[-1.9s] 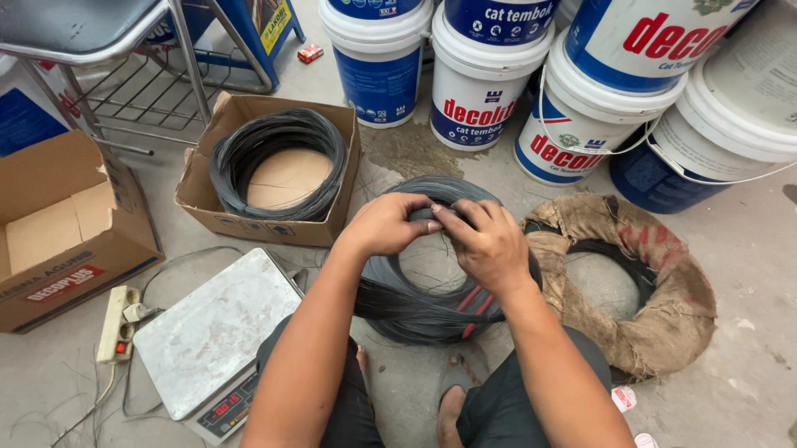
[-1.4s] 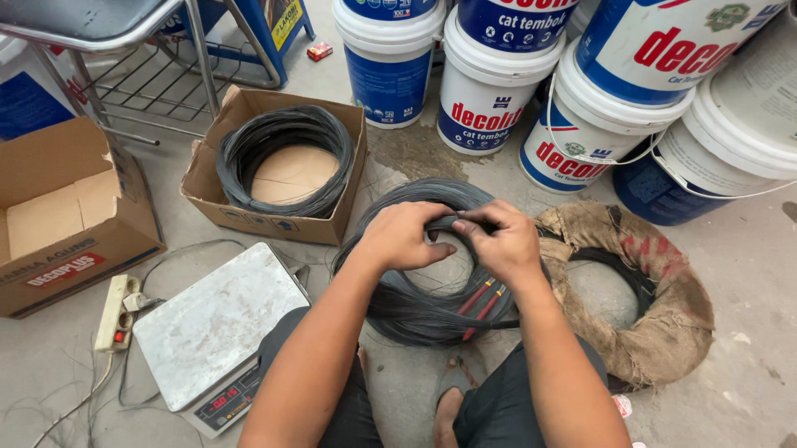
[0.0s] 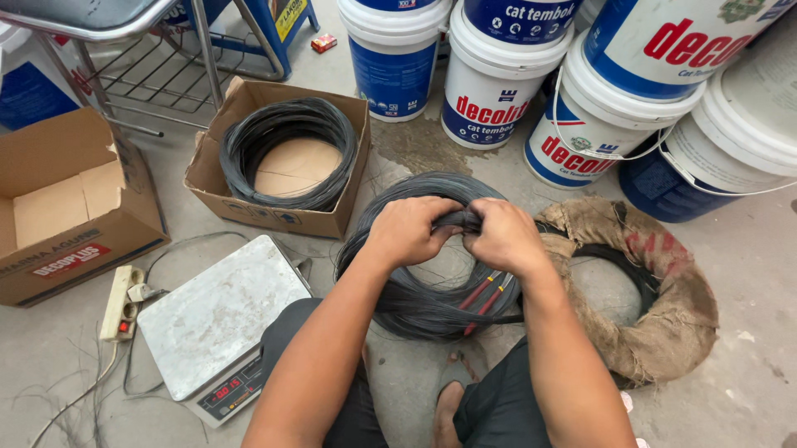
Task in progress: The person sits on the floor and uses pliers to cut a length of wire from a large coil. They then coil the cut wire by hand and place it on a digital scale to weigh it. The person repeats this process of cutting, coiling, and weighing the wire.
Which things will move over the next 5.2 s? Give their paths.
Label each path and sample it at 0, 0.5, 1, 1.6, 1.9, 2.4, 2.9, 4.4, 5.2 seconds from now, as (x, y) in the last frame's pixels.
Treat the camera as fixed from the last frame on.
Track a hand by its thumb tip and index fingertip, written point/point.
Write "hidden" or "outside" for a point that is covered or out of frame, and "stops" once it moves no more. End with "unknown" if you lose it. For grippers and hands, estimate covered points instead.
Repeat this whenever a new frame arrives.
small black wire coil: (433, 259) (426, 231) (419, 176) (438, 185) (432, 203) (426, 233) (431, 233) (426, 229) (386, 214)
left hand: (455, 228)/(459, 210) (401, 196)/(392, 182) (311, 154)/(301, 155) (334, 160)/(330, 176) (349, 167)/(332, 170) (383, 203)/(368, 189) (384, 191)/(398, 166) (365, 218)/(339, 178) (347, 187)/(344, 168)
right hand: (469, 241)/(475, 227) (496, 231)/(506, 207) (493, 213)/(529, 181) (545, 180)/(540, 213) (533, 182)/(534, 208) (489, 194)/(499, 205) (489, 197)/(497, 208) (496, 219)/(507, 217) (458, 202)/(466, 205)

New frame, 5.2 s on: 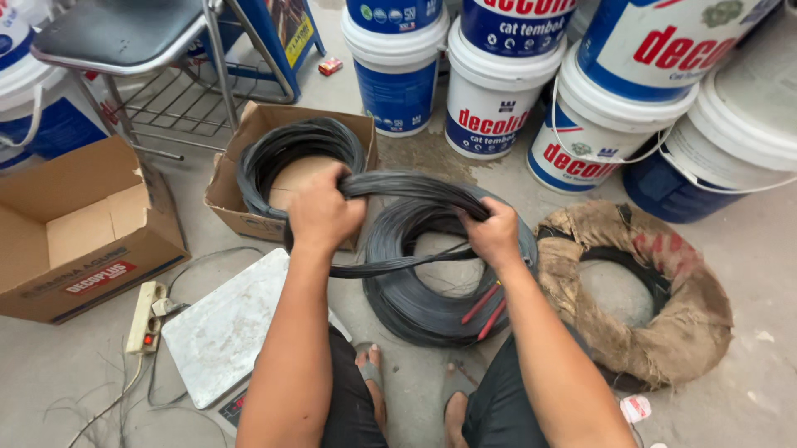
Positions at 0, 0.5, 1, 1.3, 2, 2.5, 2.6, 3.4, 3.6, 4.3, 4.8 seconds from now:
small black wire coil: (392, 224) (328, 257) (241, 328) (191, 366) outside outside outside outside outside outside outside
left hand: (355, 200)/(351, 182) (322, 236)/(321, 218) (207, 316)/(205, 304) (147, 359)/(149, 347) outside outside outside outside outside outside outside
right hand: (461, 210)/(469, 212) (391, 212)/(401, 211) (272, 266)/(286, 262) (226, 297)/(238, 287) (114, 394)/(118, 379) (98, 435)/(101, 417) (100, 444)/(101, 424) outside outside outside/(131, 441) (141, 446)/(151, 434)

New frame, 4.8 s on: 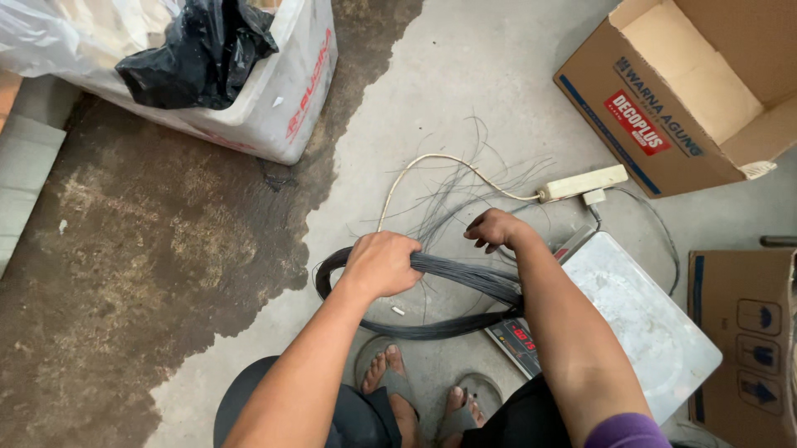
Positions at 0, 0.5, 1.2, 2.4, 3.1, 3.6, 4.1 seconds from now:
small black wire coil: (421, 292) (432, 326) (484, 409) outside outside outside outside
thin piece of tie wire: hidden (497, 199) (576, 381) outside outside outside outside
left hand: (415, 275)/(414, 268) (444, 301)/(435, 286) (565, 447)/(540, 356) outside outside outside outside
right hand: (464, 236)/(467, 232) (510, 224)/(503, 204) (584, 397)/(573, 390) outside outside outside outside

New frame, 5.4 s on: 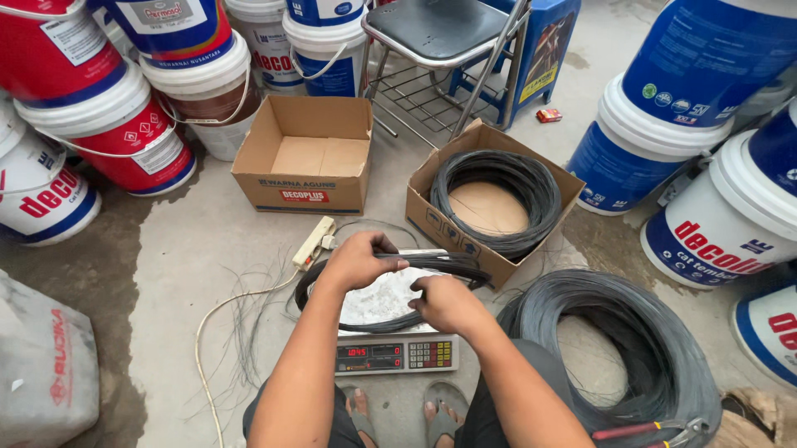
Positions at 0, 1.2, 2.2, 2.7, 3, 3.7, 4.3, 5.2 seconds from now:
small black wire coil: (392, 290) (386, 292) (377, 297) (387, 296) (389, 292) (391, 298) (383, 298) (375, 298)
thin piece of tie wire: (412, 279) (406, 253) (396, 265) (422, 259) (415, 255) (403, 265) (401, 257) (396, 264)
left hand: (401, 266)/(397, 257) (403, 269)/(406, 259) (386, 287)/(406, 267) (413, 273)/(413, 262) (412, 273)/(411, 262) (415, 285)/(410, 270) (406, 272)/(402, 265) (393, 273)/(394, 260)
right hand: (413, 299)/(413, 291) (406, 251)/(410, 240) (401, 282)/(403, 262) (419, 269)/(426, 254) (415, 272)/(421, 249) (402, 265)/(403, 259) (409, 246)/(407, 241) (404, 280)/(401, 266)

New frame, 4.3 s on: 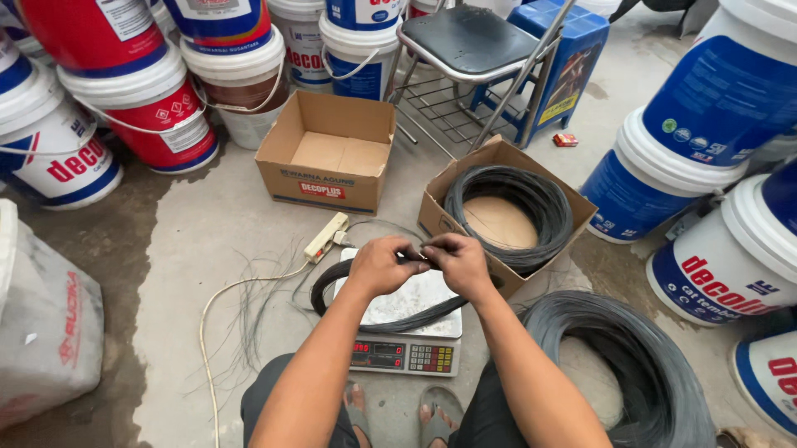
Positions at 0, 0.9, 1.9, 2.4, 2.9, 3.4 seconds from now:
left hand: (424, 267)/(421, 261) (411, 267)/(413, 256) (420, 266)/(418, 261) (417, 255)/(416, 252) (409, 259)/(409, 252) (407, 261)/(412, 254)
right hand: (428, 245)/(426, 239) (421, 275)/(419, 262) (418, 239)/(422, 230) (418, 236)/(418, 236) (418, 266)/(413, 255) (415, 270)/(416, 255)

